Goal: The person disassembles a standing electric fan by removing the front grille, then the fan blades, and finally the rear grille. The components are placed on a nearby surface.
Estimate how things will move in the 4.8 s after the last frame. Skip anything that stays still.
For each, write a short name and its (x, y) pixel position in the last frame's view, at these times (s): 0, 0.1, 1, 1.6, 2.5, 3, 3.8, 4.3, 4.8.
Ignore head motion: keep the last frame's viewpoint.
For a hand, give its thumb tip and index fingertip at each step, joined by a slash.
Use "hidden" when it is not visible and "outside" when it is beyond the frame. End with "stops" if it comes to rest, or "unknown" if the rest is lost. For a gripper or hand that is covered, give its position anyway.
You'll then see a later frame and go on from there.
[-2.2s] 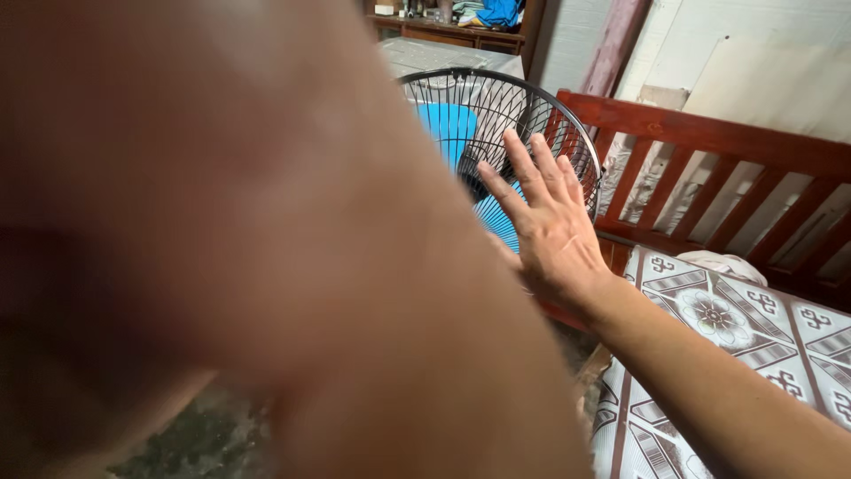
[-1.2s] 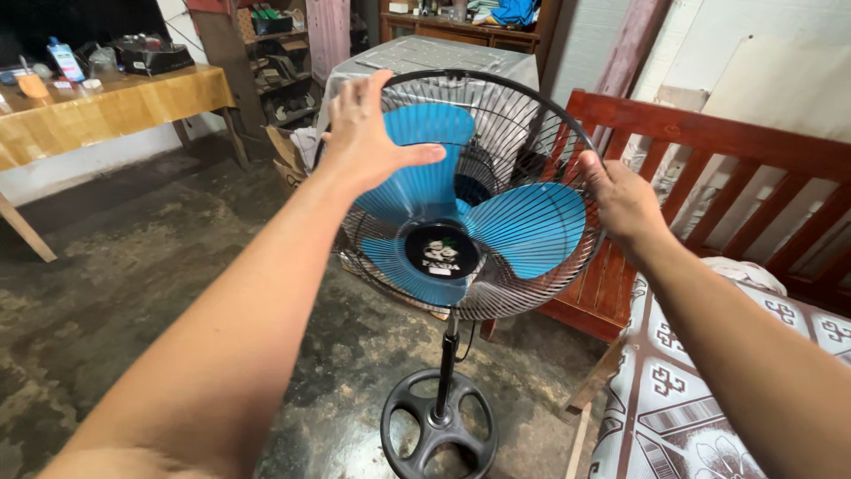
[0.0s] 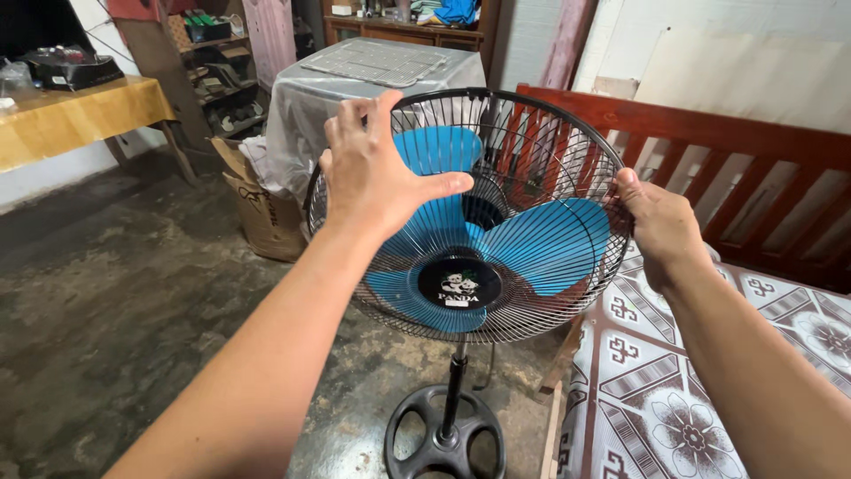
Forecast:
black wire front fan grille with panda logo: (463, 237) (462, 236) (464, 236) (460, 235) (457, 232) (448, 234) (447, 229) (442, 229) (441, 234)
black standing fan with blue blades: (468, 243) (467, 242) (464, 239) (462, 240) (458, 235) (452, 243) (451, 234) (447, 235) (445, 241)
left hand: (465, 189)/(394, 97) (467, 188)/(393, 95) (568, 164)/(512, 99) (571, 151)/(509, 95) (425, 96)/(394, 88) (406, 96)/(385, 104) (454, 88)/(445, 87) (424, 97)/(421, 78) (273, 207)/(276, 214)
right hand: (626, 171)/(602, 193) (622, 169)/(599, 190) (622, 215)/(618, 245) (642, 235)/(618, 236) (626, 211)/(624, 204) (605, 196)/(599, 192) (593, 169)/(589, 149) (509, 134)/(536, 100) (511, 134)/(529, 111)

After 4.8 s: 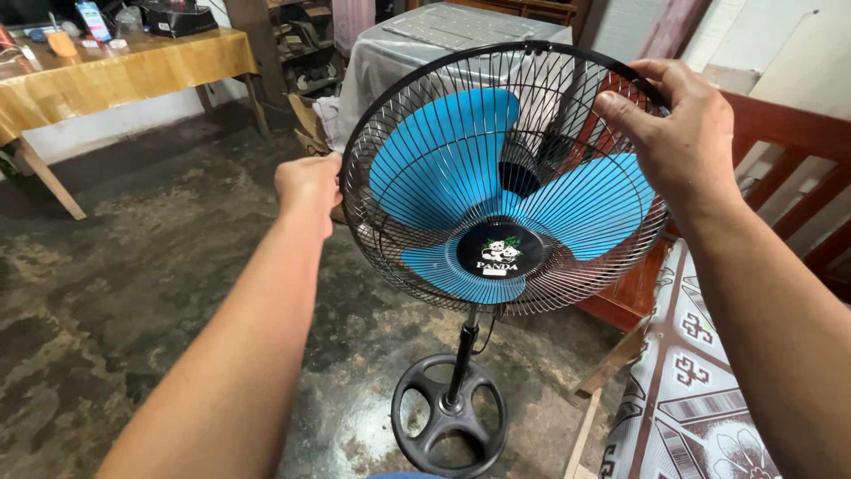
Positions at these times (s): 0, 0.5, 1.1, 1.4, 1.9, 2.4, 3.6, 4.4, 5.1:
left hand: (340, 156)/(342, 163) (344, 170)/(342, 173) (341, 161)/(336, 170) (345, 164)/(343, 170) (348, 161)/(335, 189) (352, 181)/(341, 186) (364, 207)/(343, 183) (355, 171)/(345, 192) (359, 180)/(356, 188)
right hand: (598, 99)/(623, 76) (536, 88)/(554, 35) (366, 188)/(362, 102) (370, 193)/(361, 105) (376, 189)/(366, 104) (378, 191)/(365, 116) (394, 192)/(370, 119) (372, 167)/(376, 107) (374, 172)/(374, 113)

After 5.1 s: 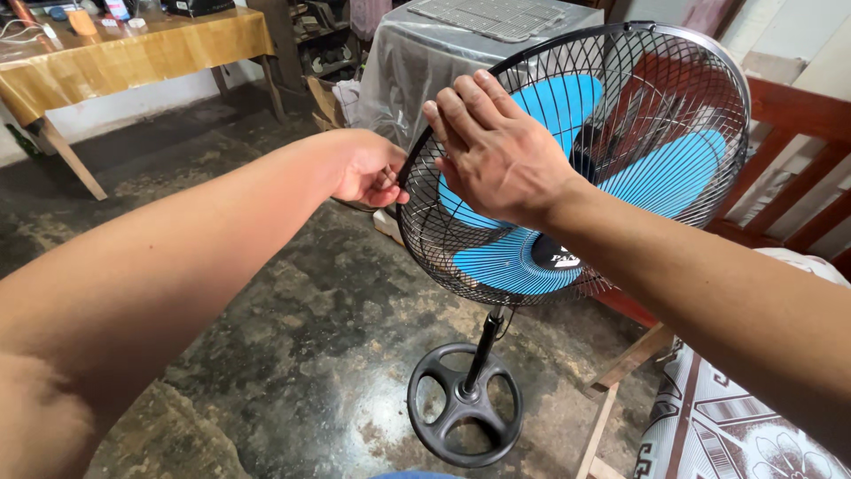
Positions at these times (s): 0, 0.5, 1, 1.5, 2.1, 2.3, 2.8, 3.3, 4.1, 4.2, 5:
black wire front fan grille with panda logo: (566, 186) (573, 186) (570, 182) (575, 180) (571, 185) (576, 183) (577, 182) (553, 184) (573, 183) (577, 184) (581, 195)
left hand: (402, 170)/(399, 178) (410, 149)/(397, 177) (413, 150)/(391, 162) (448, 145)/(441, 83) (546, 159)/(519, 18) (544, 159)/(527, 19) (545, 159)/(500, 23) (402, 252)/(426, 245) (450, 288)/(453, 285) (451, 296)/(456, 290) (455, 290)/(461, 289)
right hand: (435, 163)/(437, 99) (442, 151)/(443, 86) (440, 152)/(440, 90) (450, 150)/(443, 90) (587, 81)/(590, 29) (638, 50)/(641, 17) (532, 100)/(531, 46) (520, 362)/(494, 333) (472, 310)/(465, 305) (477, 310)/(466, 304) (479, 311)/(469, 292)

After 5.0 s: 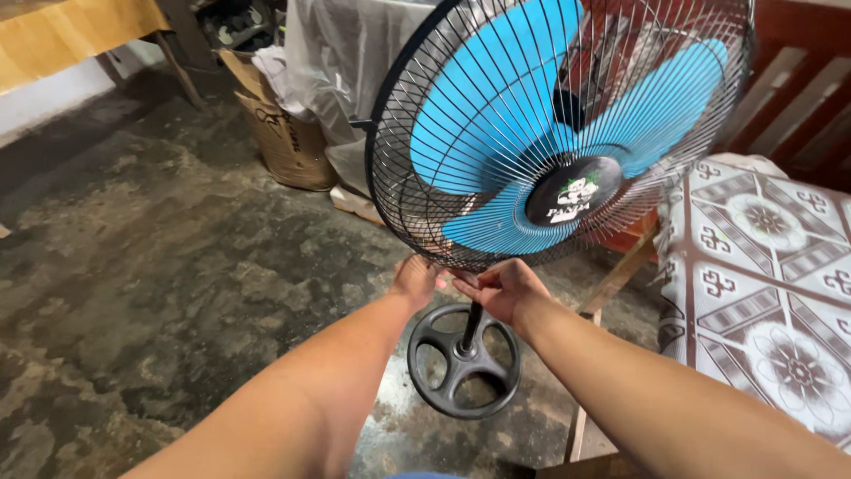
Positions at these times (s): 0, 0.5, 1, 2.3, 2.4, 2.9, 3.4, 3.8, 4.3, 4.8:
black standing fan with blue blades: (561, 140) (561, 138) (566, 145) (557, 115) (556, 117) (560, 112) (565, 111) (558, 121) stops
left hand: (449, 260)/(454, 258) (445, 250)/(440, 257) (452, 255)/(452, 255) (437, 244)/(442, 245) (439, 245)/(446, 244) (442, 245)/(447, 251) (435, 239)/(443, 249) (443, 244)/(445, 255) (430, 238)/(428, 253) (423, 239)/(430, 248)
right hand: (482, 278)/(465, 259) (486, 278)/(471, 261) (489, 278)/(470, 261) (499, 250)/(505, 255) (501, 249)/(503, 256) (499, 250)/(498, 250) (496, 253)/(500, 249) (500, 266)/(501, 257) (503, 260)/(509, 261) (496, 265)/(494, 260)

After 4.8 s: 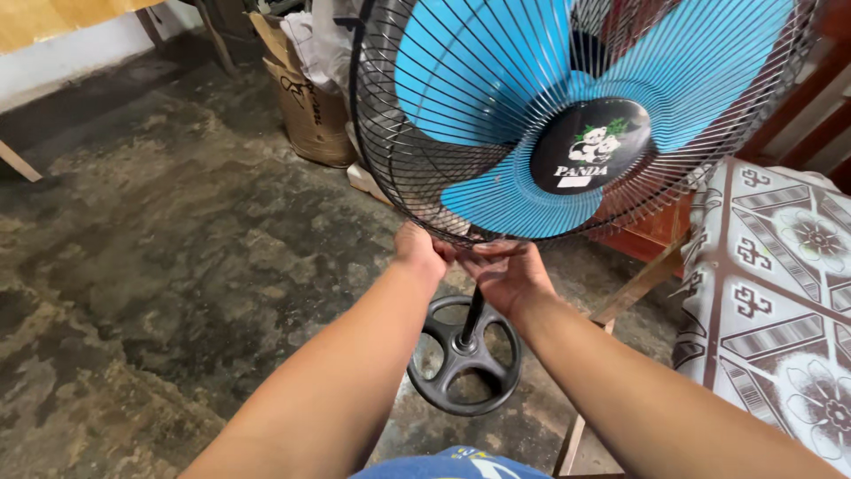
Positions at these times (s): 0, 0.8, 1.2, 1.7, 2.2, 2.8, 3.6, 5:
black wire front fan grille with panda logo: (585, 104) (572, 107) (570, 105) (561, 114) (546, 109) (555, 107) (585, 105) (754, 109)
black standing fan with blue blades: (581, 96) (553, 108) (547, 107) (534, 113) (520, 104) (521, 103) (542, 106) (543, 117)
left hand: (421, 215)/(427, 225) (404, 204)/(432, 222) (409, 199)/(436, 207) (407, 204)/(437, 197) (551, 260)/(552, 250) (568, 260)/(563, 245) (357, 170)/(387, 143) (620, 98)/outside
right hand: (493, 246)/(491, 242) (616, 228)/(593, 220) (624, 231)/(595, 242) (610, 247)/(591, 252) (612, 236)/(595, 235) (593, 248)/(583, 244) (707, 190)/(673, 179) outside/(845, 352)

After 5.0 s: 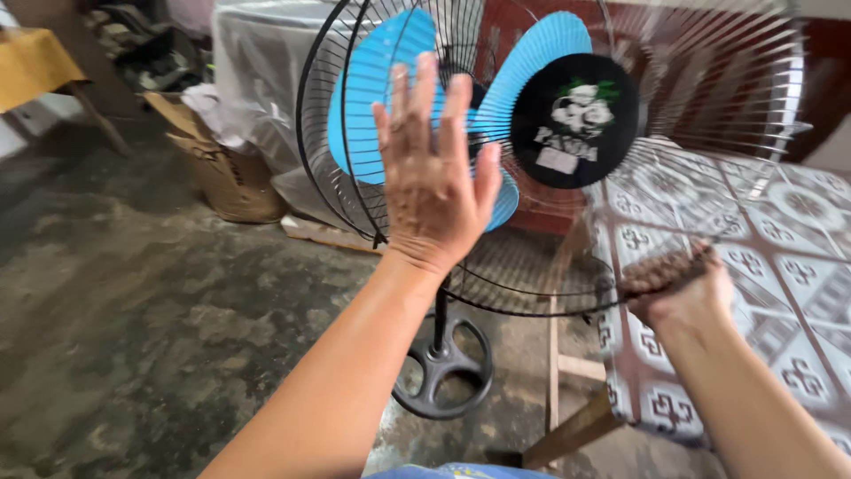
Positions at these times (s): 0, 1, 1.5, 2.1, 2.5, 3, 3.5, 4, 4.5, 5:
black wire front fan grille with panda logo: (572, 130) (654, 110) (832, 210) (739, 310) (757, 308) (766, 305) (800, 315) (778, 314) stops
black standing fan with blue blades: (439, 133) (439, 133) (439, 133) (439, 133) (439, 133) (439, 133) (439, 133) (439, 133) (463, 144) (478, 147)
left hand: (493, 138)/(457, 70) (645, 135)/(658, 65) outside (796, 358)/(789, 306) (789, 357)/(780, 309) (662, 272)/(626, 289) (670, 294)/(614, 291) (507, 200)/(476, 190) (487, 134)/(485, 163) (466, 148)/(500, 165)
right hand: (696, 244)/(693, 265) (749, 247)/(757, 274) outside outside (850, 314)/outside (755, 290)/(755, 263) (739, 276)/(745, 254) (587, 196)/(585, 188) (524, 78)/(515, 32) (501, 43)/(508, 16)

